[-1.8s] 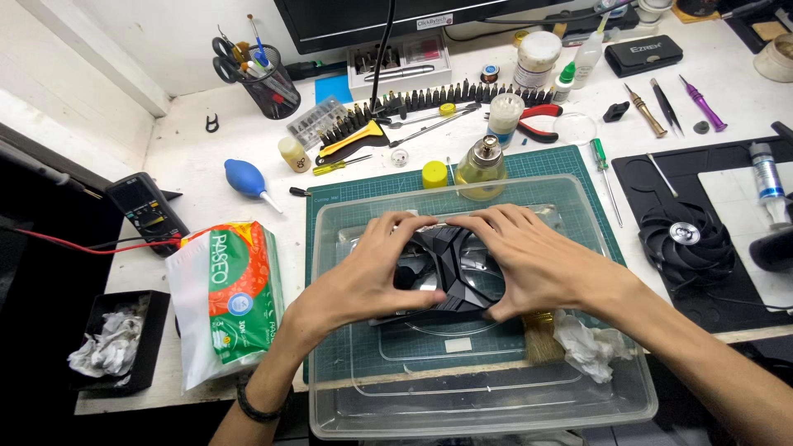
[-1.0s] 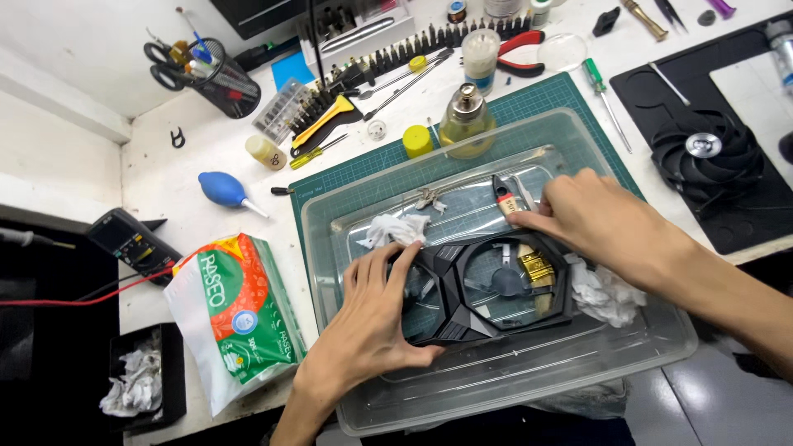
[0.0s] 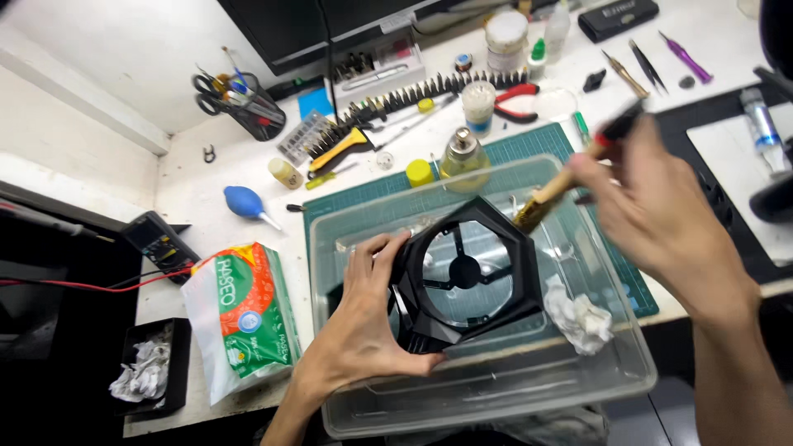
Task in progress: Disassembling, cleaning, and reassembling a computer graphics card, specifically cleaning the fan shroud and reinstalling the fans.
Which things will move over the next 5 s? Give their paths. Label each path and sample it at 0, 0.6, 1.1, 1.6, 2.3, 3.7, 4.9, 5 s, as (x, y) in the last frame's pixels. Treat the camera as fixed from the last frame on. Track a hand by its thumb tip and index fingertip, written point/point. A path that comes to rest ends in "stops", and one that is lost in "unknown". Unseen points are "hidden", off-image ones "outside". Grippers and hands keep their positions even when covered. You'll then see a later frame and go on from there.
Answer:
black dual-fan shroud: (436, 285) (402, 263) (413, 264) (417, 291) (407, 325) (368, 290) (386, 243) (395, 238)
wooden-handled paintbrush: (567, 177) (503, 330) (534, 261) (639, 197) (682, 231) (585, 280) (561, 221) (542, 207)
left hand: (444, 362)/(413, 235) (416, 292)/(403, 198) (429, 309)/(406, 202) (412, 359)/(418, 218) (412, 404)/(420, 245) (385, 330)/(398, 248) (430, 303)/(315, 213) (448, 298)/(320, 210)
right hand: (574, 160)/(571, 175) (580, 362)/(477, 324) (570, 275)/(534, 260) (703, 151)/(721, 153) (779, 141)/outside (600, 309)/(600, 324) (521, 236)/(505, 184) (481, 234)/(478, 181)

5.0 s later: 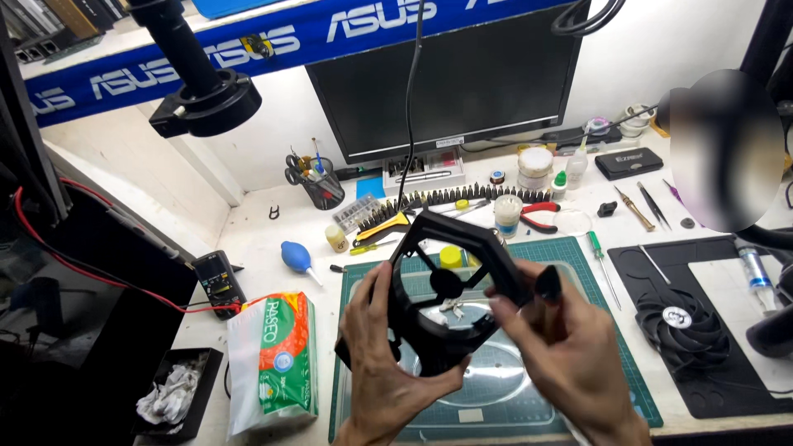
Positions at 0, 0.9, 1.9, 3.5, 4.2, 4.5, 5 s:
black dual-fan shroud: (434, 300) (461, 335) (446, 316) (421, 301) (376, 301) (434, 325) (537, 301)
wooden-handled paintbrush: (548, 292) (609, 271) (515, 351) (580, 315) (600, 408) (515, 376) outside
left hand: (466, 361)/(384, 268) (404, 267)/(464, 253) (387, 269)/(444, 243) (347, 262)/(415, 219) (312, 276)/(365, 232) (373, 298)/(426, 262) (312, 343)/(364, 301)
right hand: (501, 307)/(502, 268) (625, 233)/(593, 216) (526, 374)/(507, 383) (514, 390)/(503, 368) (593, 426)/(572, 409) (490, 433)/(500, 318) (629, 369)/(486, 333)

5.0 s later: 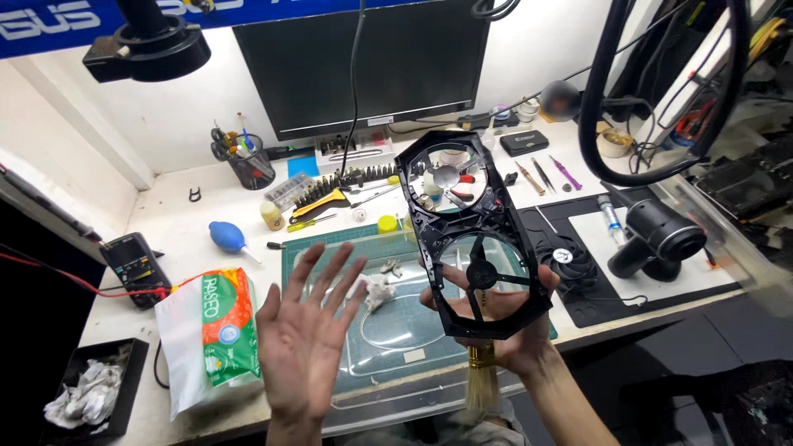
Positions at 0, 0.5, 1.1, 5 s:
black dual-fan shroud: (471, 233) (478, 233) (443, 264) hidden
wooden-handled paintbrush: (482, 347) (486, 351) (539, 327) outside
clear plastic cleaning tub: (415, 320) (415, 320) (415, 320) outside
left hand: (282, 279)/(326, 242) (245, 317)/(279, 350) (286, 284)/(284, 246) unknown
right hand: (539, 269)/(430, 268) (557, 276)/(437, 273) (523, 235)/(455, 305) outside

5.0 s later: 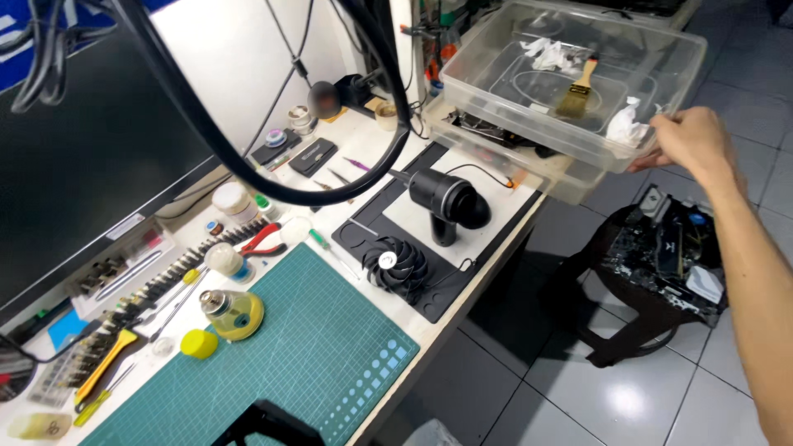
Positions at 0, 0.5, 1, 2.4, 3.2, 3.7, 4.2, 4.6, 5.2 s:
black dual-fan shroud: hidden outside (281, 415) (269, 398) (219, 435) (265, 425) (261, 428) (255, 424) (251, 418)
clear plastic cleaning tub: (570, 82) (560, 97) hidden hidden hidden hidden hidden hidden hidden
black cooling fan: (389, 261) (389, 261) (389, 261) (396, 265) (322, 336) (322, 336) (322, 336) (322, 336) (338, 312)

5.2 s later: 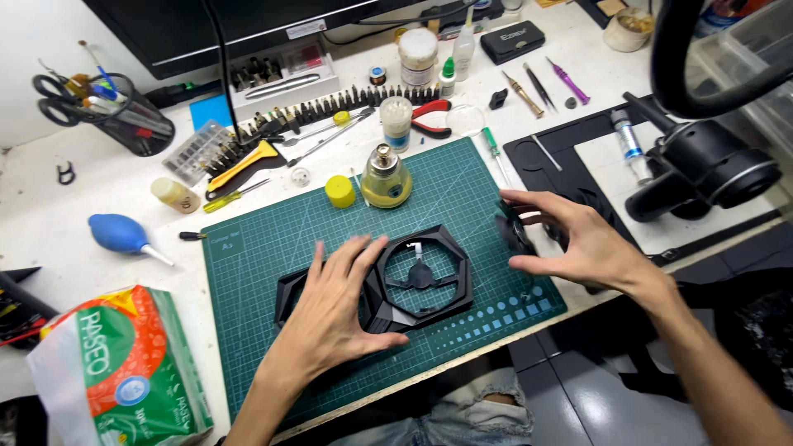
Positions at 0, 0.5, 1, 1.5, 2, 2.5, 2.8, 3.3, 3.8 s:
black dual-fan shroud: (375, 287) (369, 291) (373, 288) (332, 283) (348, 293) (348, 292) (352, 299) (365, 318) (364, 316)
black cooling fan: (520, 233) (516, 237) (542, 227) (541, 221) (469, 244) (460, 251) (449, 258) stops
left hand: (409, 341)/(385, 237) (440, 330)/(406, 231) (404, 338)/(383, 235) (300, 321)/(350, 221) (276, 298)/(368, 222) (273, 324)/(352, 222) (281, 355)/(339, 228) (350, 401)/(307, 258) (356, 400)/(302, 259)
right hand: (510, 271)/(499, 197) (574, 239)/(487, 195) (608, 205)/(507, 198) (588, 198)/(511, 197) (440, 264)/(468, 206) (447, 279)/(455, 216) (433, 388)/(447, 238) (470, 367)/(421, 228) (474, 357)/(420, 222)

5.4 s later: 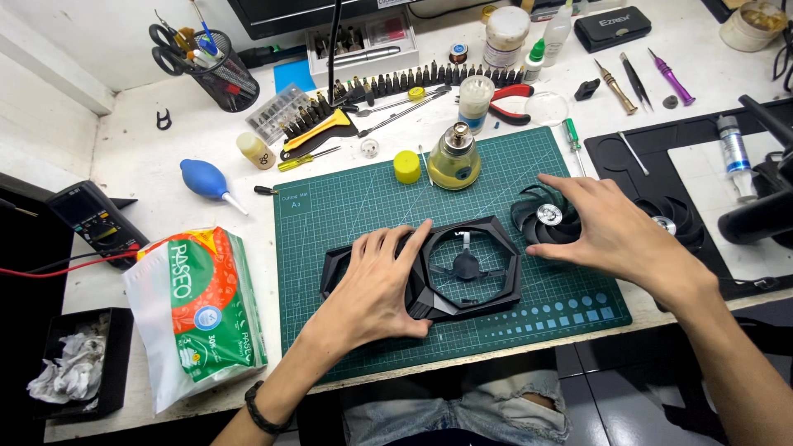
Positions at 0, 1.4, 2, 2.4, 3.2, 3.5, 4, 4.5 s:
black cooling fan: (549, 216) (684, 200) (684, 200) (684, 200) (684, 200) (684, 200) hidden hidden
left hand: (431, 332)/(428, 221) (790, 364)/outside outside outside outside outside outside outside
right hand: (532, 256)/(538, 175) outside outside outside outside outside unknown

